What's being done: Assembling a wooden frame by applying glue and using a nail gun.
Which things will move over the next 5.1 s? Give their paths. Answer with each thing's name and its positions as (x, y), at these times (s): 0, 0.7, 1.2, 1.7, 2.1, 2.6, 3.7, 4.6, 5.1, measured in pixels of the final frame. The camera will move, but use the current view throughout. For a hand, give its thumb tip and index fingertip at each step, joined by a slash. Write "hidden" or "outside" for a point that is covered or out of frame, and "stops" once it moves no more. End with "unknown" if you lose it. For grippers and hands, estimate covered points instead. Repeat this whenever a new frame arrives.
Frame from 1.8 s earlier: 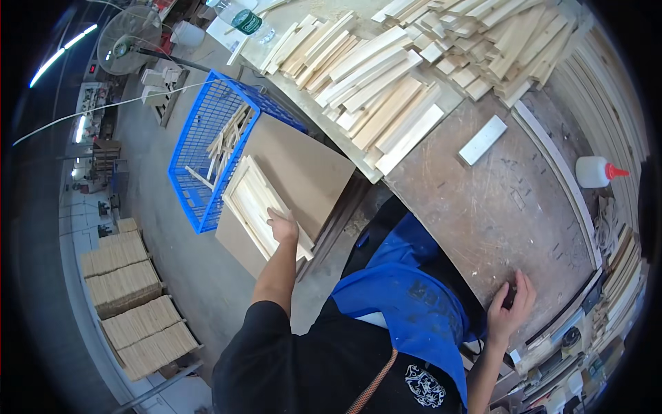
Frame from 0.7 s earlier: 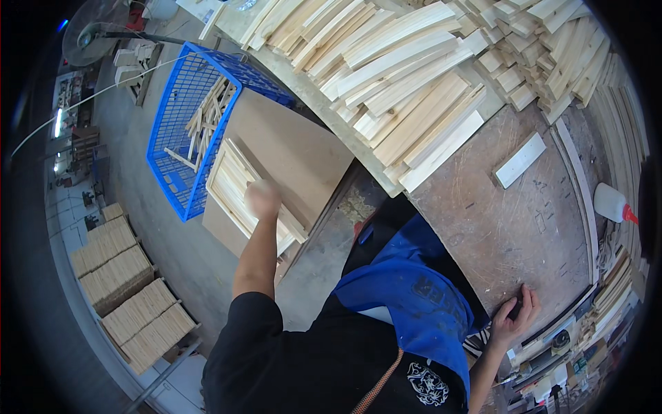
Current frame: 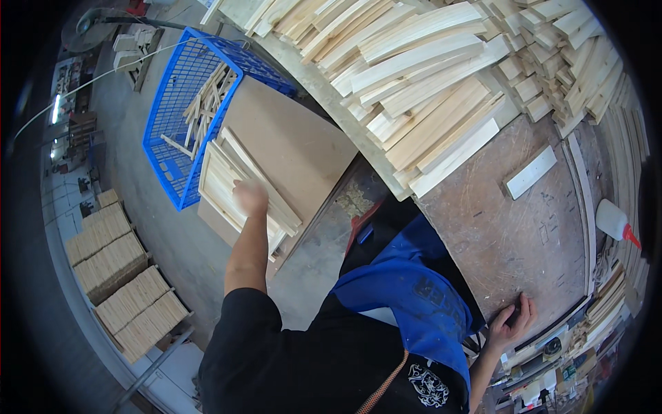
assembled wooden frame panel: (246, 189) (260, 183) (251, 202) stops
wide wooden panel: hidden hidden hidden hidden hidden hidden (543, 275) (551, 263) (560, 266)
white glue bottle with red nozzle: (612, 220) (612, 220) (612, 220) (612, 220) (612, 220) (612, 220) (612, 220) (612, 220) (602, 204)
left hand: (257, 184)/(237, 183) (277, 179)/(255, 174) (288, 154)/(266, 143) (440, 211)/(452, 210) (469, 195)/(480, 189) (473, 200)/(481, 198) (457, 227)/(476, 201) (477, 223)/(487, 198) (482, 230)/(492, 204)
right hand: (515, 308)/(524, 296) (520, 316)/(529, 305) (595, 269)/(609, 266) (606, 259)/(613, 254) unknown

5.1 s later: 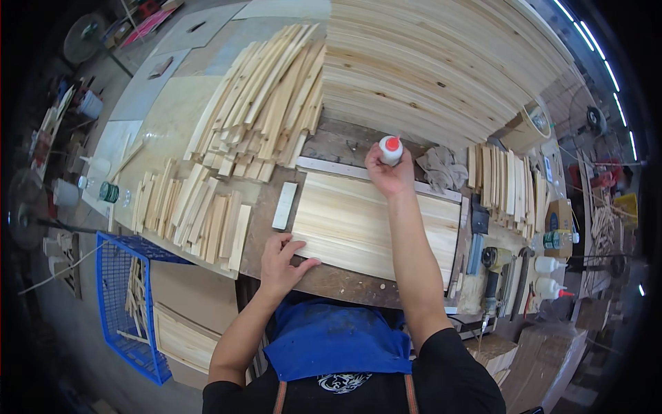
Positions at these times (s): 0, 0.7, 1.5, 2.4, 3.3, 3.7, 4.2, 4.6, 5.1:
white glue bottle with red nozzle: (390, 151) (348, 233) (337, 239) (338, 237) (347, 200) (353, 177) (367, 169) (402, 176) (433, 188)
left hand: (316, 263)/(301, 245) (307, 258)/(288, 237) (309, 259)/(291, 239) (310, 260)/(291, 239) (310, 261)/(291, 240) stops
right hand: (401, 145)/(380, 142) (343, 239)/(355, 219) (331, 245)/(346, 226) (333, 245)/(348, 227) (341, 203)/(357, 188) (346, 179)/(361, 167) (363, 169)/(375, 160) (395, 176)/(406, 169) (423, 187)/(434, 181)

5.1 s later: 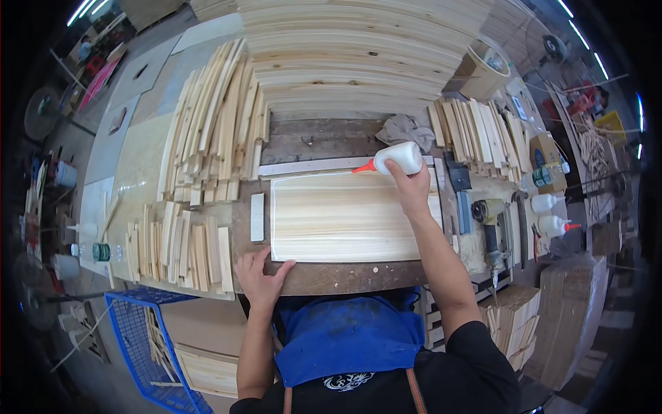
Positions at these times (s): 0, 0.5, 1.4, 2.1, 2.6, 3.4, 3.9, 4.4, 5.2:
white glue bottle with red nozzle: (397, 159) (432, 166) (473, 184) (482, 246) (472, 259) (397, 249) (352, 245) (308, 238) (345, 143)
left hand: (291, 263)/(269, 250) (289, 263)/(267, 250) (285, 262)/(264, 249) (282, 263)/(262, 248) (282, 262)/(263, 247) (276, 265)/(267, 247) (264, 267)/(263, 252) (259, 265)/(261, 257) (258, 263)/(258, 255)
right hand: (388, 161)/(399, 152) (423, 166)/(433, 159) (467, 181)/(473, 178) (476, 245)/(483, 238) (465, 260)/(475, 251) (387, 256)/(404, 238) (344, 254)/(361, 233) (302, 248)/(317, 225) (354, 133)/(339, 135)

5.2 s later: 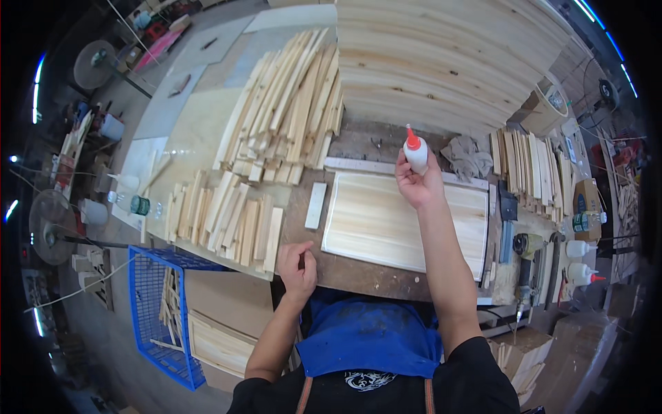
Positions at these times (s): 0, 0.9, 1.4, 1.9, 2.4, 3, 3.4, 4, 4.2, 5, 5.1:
long wooden strip: hidden hidden (274, 174) (391, 290) (420, 297) (419, 298) (423, 295) (414, 288) (437, 276) (422, 208) (424, 194)
long wooden strip: hidden hidden (267, 179) (383, 287) (411, 290) (405, 271) (384, 258) (376, 304) (372, 283) (366, 288) (368, 289)
left hand: (307, 253)/(309, 245) (332, 127)/(321, 119) (216, 263)/(218, 257) (272, 293)/(276, 287) (382, 301)/(392, 284) (367, 283)/(376, 273) (354, 282)/(351, 272) (340, 287)/(340, 286) (339, 284)/(339, 283) (337, 282)/(332, 279) (346, 291)/(340, 285)
right hand: (424, 146)/(409, 145) (433, 233)/(408, 233) (372, 276)/(358, 267) (396, 297)/(394, 282) (411, 295)/(406, 291) (411, 293)/(406, 286) (418, 288)/(408, 282) (419, 308)/(421, 297) (424, 302)/(430, 292) (424, 219)/(423, 210) (430, 206)/(429, 196)

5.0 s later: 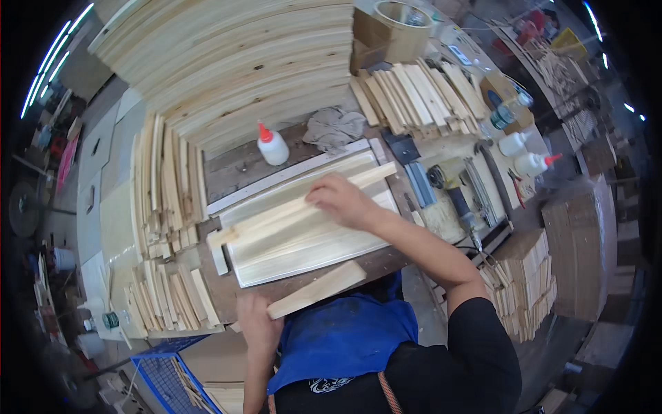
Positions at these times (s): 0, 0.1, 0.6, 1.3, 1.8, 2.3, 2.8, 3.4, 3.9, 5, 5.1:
long wooden strip: (302, 205) (301, 190) (294, 183) (298, 184) (297, 185) (298, 185) (294, 182) stops
short wooden strip: hidden hidden hidden hidden hidden (371, 102) (367, 96) (377, 121) (335, 245) (391, 192) (390, 192)
left hand: (273, 304)/(265, 304) (290, 307)/(278, 305) (318, 299)/(295, 306) (312, 300)/(291, 303) (311, 300)/(291, 298) (313, 302)/(297, 296) (316, 299)/(304, 287) (315, 290)/(307, 277) (337, 244)/(341, 236) (324, 278)/(321, 269) (319, 286)/(318, 281)
right hand: (318, 210)/(311, 203) (320, 193)/(312, 187) (312, 183)/(303, 178) (306, 186)/(302, 183) (304, 187)/(301, 185) (307, 184)/(303, 181) (367, 114)/(372, 109) (388, 149)/(387, 144) (356, 267)/(350, 258) (394, 212)/(399, 197) (392, 212)/(396, 197)

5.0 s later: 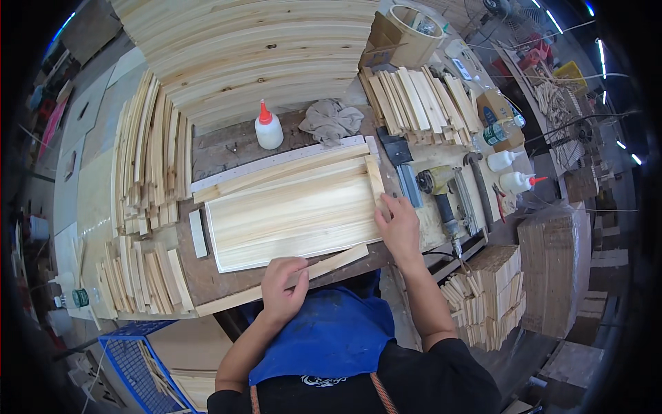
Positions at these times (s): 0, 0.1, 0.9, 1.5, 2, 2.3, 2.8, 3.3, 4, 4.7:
long wooden strip: (284, 283) (284, 283) (284, 283) (287, 284) (300, 288) (299, 275) (295, 278) stops
short wooden strip: hidden hidden hidden hidden hidden hidden (172, 263) (170, 266) (262, 270) (287, 258)
left hand: (304, 271)/(302, 261) (298, 279)/(298, 273) (285, 286)/(283, 281) (272, 300)/(269, 290) (280, 296)/(282, 287) (283, 286)/(282, 276) (198, 276)/(186, 271) (185, 278)/(166, 269) (262, 285)/(254, 277) (285, 295)/(273, 271)
right hand: (378, 211)/(384, 196) (376, 210)/(381, 196) (378, 206)/(381, 194) (379, 264)/(380, 251) (385, 273)/(391, 264) (390, 263)/(393, 256) (394, 259)/(394, 252) (371, 262)/(368, 256) (282, 262)/(274, 246) (293, 252)/(280, 228)

